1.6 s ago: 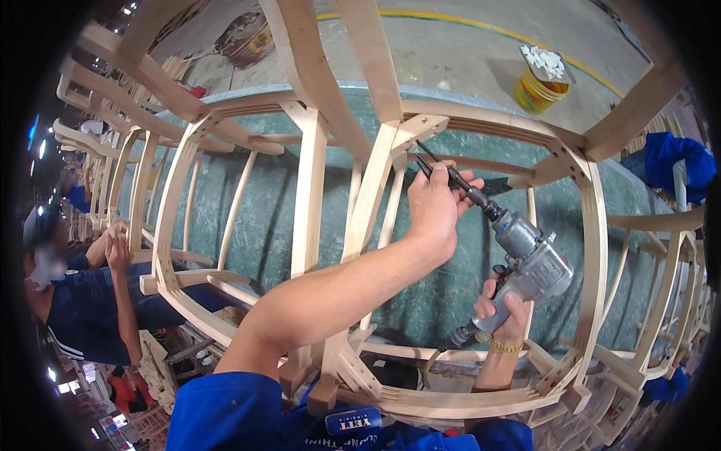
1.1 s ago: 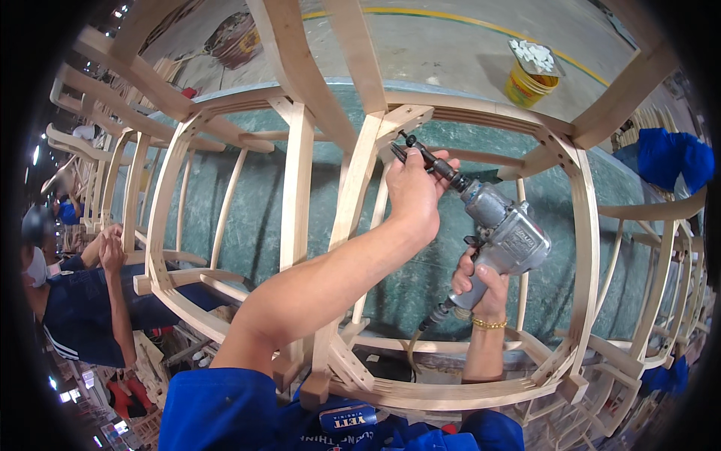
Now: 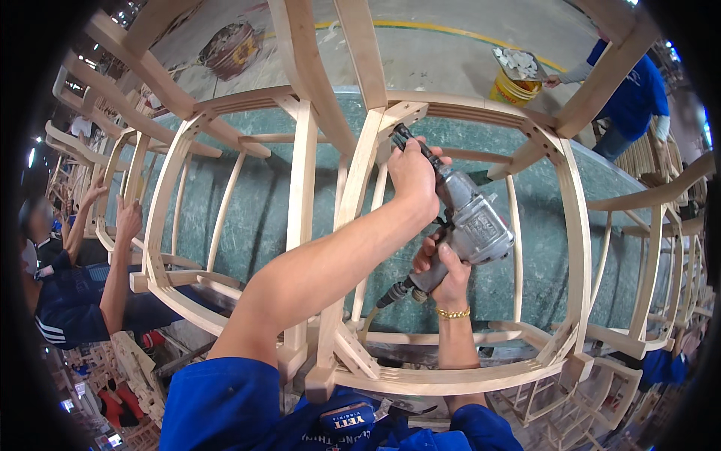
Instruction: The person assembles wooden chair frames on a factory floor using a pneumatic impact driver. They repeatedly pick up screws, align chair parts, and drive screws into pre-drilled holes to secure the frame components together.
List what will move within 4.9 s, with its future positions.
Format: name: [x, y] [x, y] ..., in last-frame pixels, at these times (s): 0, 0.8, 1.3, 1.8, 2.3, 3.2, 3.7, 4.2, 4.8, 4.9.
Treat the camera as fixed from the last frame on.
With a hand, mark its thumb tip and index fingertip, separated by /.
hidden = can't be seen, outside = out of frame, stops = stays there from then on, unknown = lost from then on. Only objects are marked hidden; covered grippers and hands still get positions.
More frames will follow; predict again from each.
silver pneumatic impact driver: [471, 220] [508, 279] [498, 273] [471, 230] [484, 213] [488, 199] [488, 208] [482, 202] [480, 212] [480, 216]
black bolt with washer: hidden [473, 172] [502, 164] [526, 151] [549, 151] [543, 143] stops
black bolt with washer: hidden [451, 145] [503, 141] [527, 141] [481, 123] [512, 140] [516, 144] [511, 143] [514, 150] [515, 152]
left hand: [410, 140]/[423, 139] [467, 151]/[475, 152] [511, 151]/[517, 165] [538, 152]/[537, 167] [494, 133]/[493, 140] [511, 153]/[515, 161] [516, 158]/[518, 166] [514, 156]/[518, 166] [518, 162]/[520, 174] [518, 162]/[520, 174]
right hand: [448, 244]/[434, 231] [485, 302]/[469, 275] [463, 276]/[469, 255] [438, 210]/[449, 204] [447, 191]/[454, 188] [453, 186]/[461, 185] [455, 200]/[469, 195] [457, 204]/[470, 198] [451, 205]/[463, 200] [452, 206]/[464, 201]

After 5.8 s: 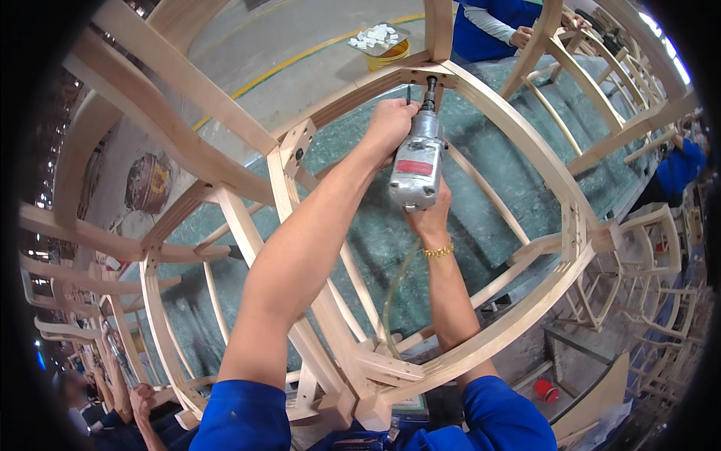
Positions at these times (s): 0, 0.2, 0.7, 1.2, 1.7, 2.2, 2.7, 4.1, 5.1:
silver pneumatic impact driver: [418, 163] [436, 166] [419, 172] [434, 228] [481, 166] [476, 154] [471, 216] [445, 210] [453, 215]
black bolt with washer: [409, 95] [418, 95] [411, 97] [410, 97] [395, 153] [379, 212] [364, 266] [399, 339] [398, 349]
left hand: [421, 102]/[431, 113] [426, 105]/[434, 112] [419, 109]/[428, 115] [418, 104]/[423, 98] [337, 142]/[340, 133] [453, 368]/[451, 355] [359, 262]/[364, 249] [411, 330]/[392, 309] [410, 347]/[376, 324]
right hand: [402, 185]/[416, 165] [405, 192]/[417, 170] [397, 192]/[408, 171] [424, 226]/[418, 218] [462, 210]/[440, 181] [498, 180]/[457, 191] [499, 233]/[466, 252] [472, 232]/[472, 208] [481, 228]/[476, 201]

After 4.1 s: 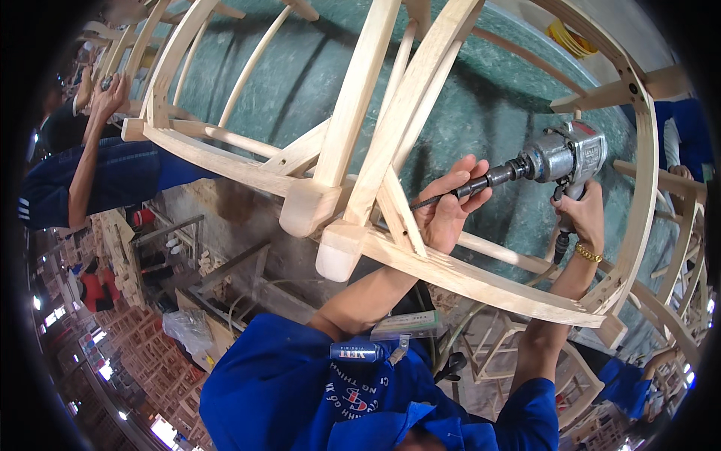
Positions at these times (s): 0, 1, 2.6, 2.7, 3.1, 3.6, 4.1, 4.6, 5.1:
silver pneumatic impact driver: [567, 156] [573, 165] [531, 155] [532, 155] [547, 181] [508, 262] [392, 334] [345, 329] [353, 348]
black bolt with washer: [431, 201] [419, 202] [405, 198] [404, 200] hidden hidden hidden hidden hidden
left hand: [449, 204]/[459, 167] [434, 218]/[433, 162] [379, 235]/[406, 189] [377, 234]/[405, 189] [378, 231]/[403, 196] [409, 206]/[417, 185] [427, 405]/[428, 413] [357, 406]/[358, 406] [377, 420]/[375, 423]
right hand: [550, 198]/[561, 185] [558, 204]/[570, 185] [520, 196]/[533, 191] [521, 196]/[535, 191] [528, 216]/[531, 215] [470, 280]/[478, 280] [372, 330]/[368, 321] [337, 330]/[327, 313] [350, 344]/[346, 336]

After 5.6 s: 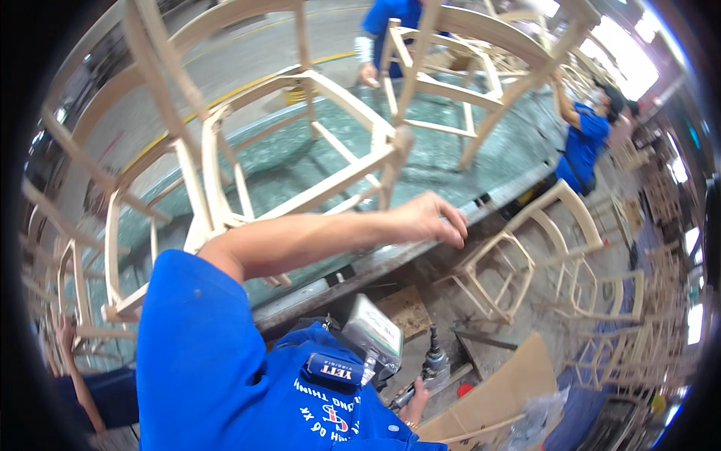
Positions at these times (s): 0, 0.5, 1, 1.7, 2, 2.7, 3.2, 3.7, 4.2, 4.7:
silver pneumatic impact driver: [435, 369] [434, 300] [442, 292] [431, 290] [430, 292] [420, 295] [389, 239] [289, 181] [283, 157] [280, 151]
black bolt with washer: [460, 231] [363, 147] [369, 145] [371, 143] [371, 147] [367, 143] [373, 144] stops
left hand: [460, 243]/[462, 240] [352, 154]/[358, 152] [367, 152]/[363, 132] [373, 148]/[370, 161] [372, 152]/[372, 162] [368, 148]/[365, 154] [347, 132]/[347, 127] [329, 143]/[339, 135] [349, 154]/[351, 153] [348, 145]/[357, 132]
right hand: [416, 379]/[414, 384] [425, 317]/[426, 323] [435, 310]/[438, 316] [426, 307]/[430, 313] [426, 309]/[429, 315] [414, 314]/[418, 319] [375, 262]/[385, 269] [304, 185]/[283, 200] [296, 182]/[269, 204] [300, 172]/[263, 177]

